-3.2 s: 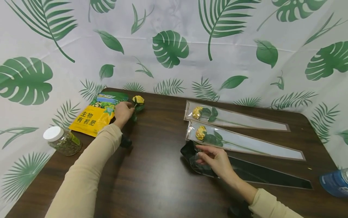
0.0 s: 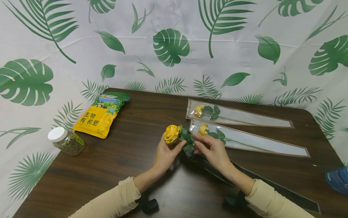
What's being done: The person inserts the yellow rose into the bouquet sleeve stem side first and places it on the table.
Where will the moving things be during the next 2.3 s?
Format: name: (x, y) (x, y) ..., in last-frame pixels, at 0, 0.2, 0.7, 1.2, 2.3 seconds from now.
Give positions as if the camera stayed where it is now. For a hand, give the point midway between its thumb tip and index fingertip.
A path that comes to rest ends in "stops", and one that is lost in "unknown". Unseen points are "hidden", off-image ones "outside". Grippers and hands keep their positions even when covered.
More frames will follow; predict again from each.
yellow rose with stem: (179, 138) (180, 138) (188, 144) (191, 150) hidden
black bouquet sleeve: (247, 174) (247, 172) (248, 170) (248, 167) hidden
left hand: (181, 136) (176, 133) (184, 140) (188, 146) unknown

